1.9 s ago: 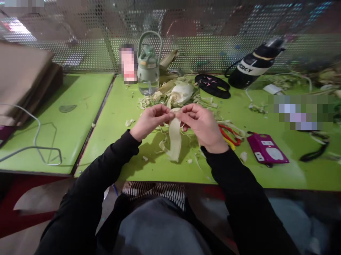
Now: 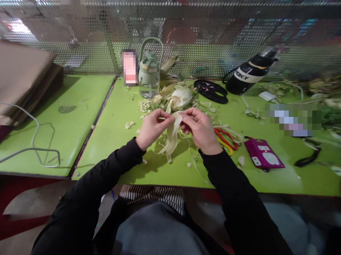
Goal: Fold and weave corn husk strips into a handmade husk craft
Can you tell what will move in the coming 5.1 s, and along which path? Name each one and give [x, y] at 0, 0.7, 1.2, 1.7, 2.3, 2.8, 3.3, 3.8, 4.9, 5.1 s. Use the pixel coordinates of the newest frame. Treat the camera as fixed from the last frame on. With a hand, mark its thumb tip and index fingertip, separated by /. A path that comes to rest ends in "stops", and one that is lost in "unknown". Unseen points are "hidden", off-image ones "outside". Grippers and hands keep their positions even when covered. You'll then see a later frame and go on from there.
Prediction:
short pale corn husk strip: [173, 135] [177, 138] [180, 126] [179, 129] [178, 127] [168, 141] [154, 137] [159, 140] stops
corn husk bundle with stem: [181, 97] [181, 97] [181, 97] [181, 97] [181, 97] [181, 97] [181, 97] [180, 96] [213, 82] [219, 90]
left hand: [175, 117]/[169, 119] [184, 119]/[177, 118] [190, 126]/[189, 137] [192, 138]/[181, 136] [183, 131]/[182, 137] [155, 155]/[149, 157] [135, 141]/[129, 144] [168, 112]/[166, 112] [196, 104]/[194, 93] [172, 93]/[172, 92]
right hand: [177, 111]/[182, 117] [180, 110]/[179, 116] [184, 115]/[184, 115] [181, 116]/[182, 118] [180, 117]/[181, 122] [183, 130]/[186, 135] [166, 133]/[177, 139] [179, 99]/[182, 93] [214, 92]/[209, 91] [220, 93]/[213, 97]

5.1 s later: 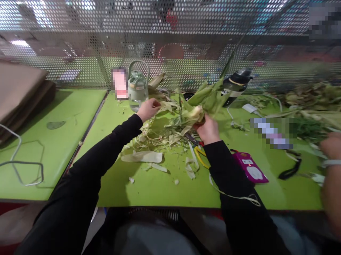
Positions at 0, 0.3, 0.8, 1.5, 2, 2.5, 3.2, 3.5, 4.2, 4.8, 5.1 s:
corn husk bundle with stem: [201, 106] [200, 105] [172, 99] [171, 112] [170, 119] [173, 123] [177, 112] [177, 109] [180, 104] [173, 110] [173, 110]
long wide corn husk leaf: hidden hidden hidden hidden hidden hidden [199, 114] [199, 114] [201, 119] [165, 125] [134, 115]
left hand: [159, 108]/[160, 107] [157, 113]/[157, 109] [162, 100]/[162, 98] [164, 117]/[164, 115] [161, 113]/[165, 114] [163, 112]/[160, 113] [171, 129]/[166, 122] [167, 118]/[163, 113] [183, 115]/[178, 108] [163, 117]/[163, 125] [126, 105]/[130, 109]
right hand: [203, 108]/[198, 112] [205, 107]/[197, 112] [185, 111]/[181, 110] [163, 127]/[165, 122] [177, 115]/[170, 118] [178, 116]/[179, 117] [193, 113]/[189, 113] [191, 113]/[190, 119] [201, 108]/[200, 110] [166, 123]/[171, 127] [251, 92]/[238, 109]

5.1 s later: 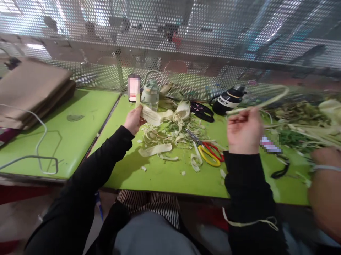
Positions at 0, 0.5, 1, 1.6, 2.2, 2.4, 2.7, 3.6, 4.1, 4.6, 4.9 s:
long wide corn husk leaf: [149, 114] [165, 119] [181, 122] [190, 122] [212, 123] [219, 123] [179, 125] [173, 139] [172, 140] [184, 126] [181, 128]
left hand: [142, 105]/[146, 109] [162, 111]/[163, 116] [173, 136]/[172, 137] [178, 134]/[175, 136] [172, 133]/[170, 135] [143, 115]/[142, 119] [178, 122]/[176, 120] [177, 114]/[179, 123] [177, 128]/[177, 131] [180, 137]/[178, 138] [176, 140]/[175, 142]
right hand: [245, 100]/[236, 113] [164, 131]/[173, 138] [180, 131]/[185, 139] [178, 131]/[181, 132] [197, 124]/[195, 127] [205, 121]/[201, 123] [169, 132]/[173, 133] [180, 124]/[181, 125] [186, 121]/[187, 124] [180, 132]/[184, 137] [182, 130]/[183, 135]

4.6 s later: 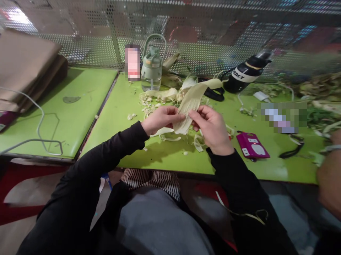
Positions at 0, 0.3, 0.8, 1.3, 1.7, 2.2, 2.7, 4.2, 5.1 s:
long wide corn husk leaf: [191, 103] [187, 105] [178, 126] [173, 127] [175, 129] [158, 95] [153, 82] [182, 100] [174, 103]
left hand: [186, 116]/[183, 118] [181, 119]/[179, 122] [184, 110]/[182, 118] [187, 110]/[184, 114] [187, 108]/[186, 116] [155, 60]/[159, 66] [153, 43]/[154, 48] [180, 112]/[180, 114] [164, 122]/[159, 120]
right hand: [186, 110]/[190, 116] [188, 108]/[190, 113] [189, 106]/[193, 107] [188, 110]/[190, 113] [191, 109]/[193, 112] [191, 146]/[192, 149] [263, 109]/[264, 92] [182, 114]/[185, 116] [175, 113]/[178, 114]

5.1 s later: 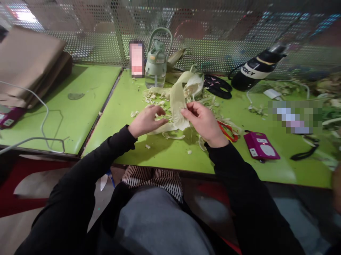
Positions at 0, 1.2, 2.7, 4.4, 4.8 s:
long wide corn husk leaf: [178, 100] [186, 103] [190, 98] [224, 98] [203, 96]
left hand: [168, 120]/[163, 117] [183, 114]/[179, 114] [182, 110]/[178, 110] [123, 86]/[126, 83] [191, 111]/[190, 114]
right hand: [179, 110]/[182, 112] [182, 112]/[189, 120] [183, 109]/[183, 111] [220, 92]/[222, 99] [194, 99]/[200, 102]

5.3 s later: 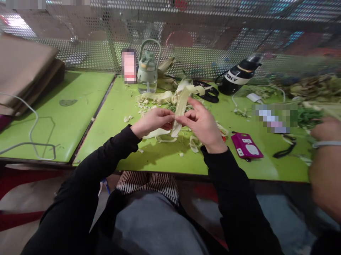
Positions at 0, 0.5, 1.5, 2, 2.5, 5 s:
short pale corn husk strip: [157, 132] [157, 132] [159, 131] [155, 129] [168, 112] [174, 84]
long wide corn husk leaf: [182, 104] [184, 107] [173, 94] [167, 129] [201, 123] [185, 82]
left hand: [175, 117]/[176, 122] [173, 122]/[175, 127] [150, 135]/[148, 132] [157, 121]/[155, 122] [162, 105]/[161, 106] [182, 104]/[187, 108]
right hand: [174, 115]/[180, 100] [173, 115]/[179, 112] [172, 116]/[175, 117] [168, 131]/[170, 133] [175, 121]/[171, 114] [175, 111]/[179, 109]

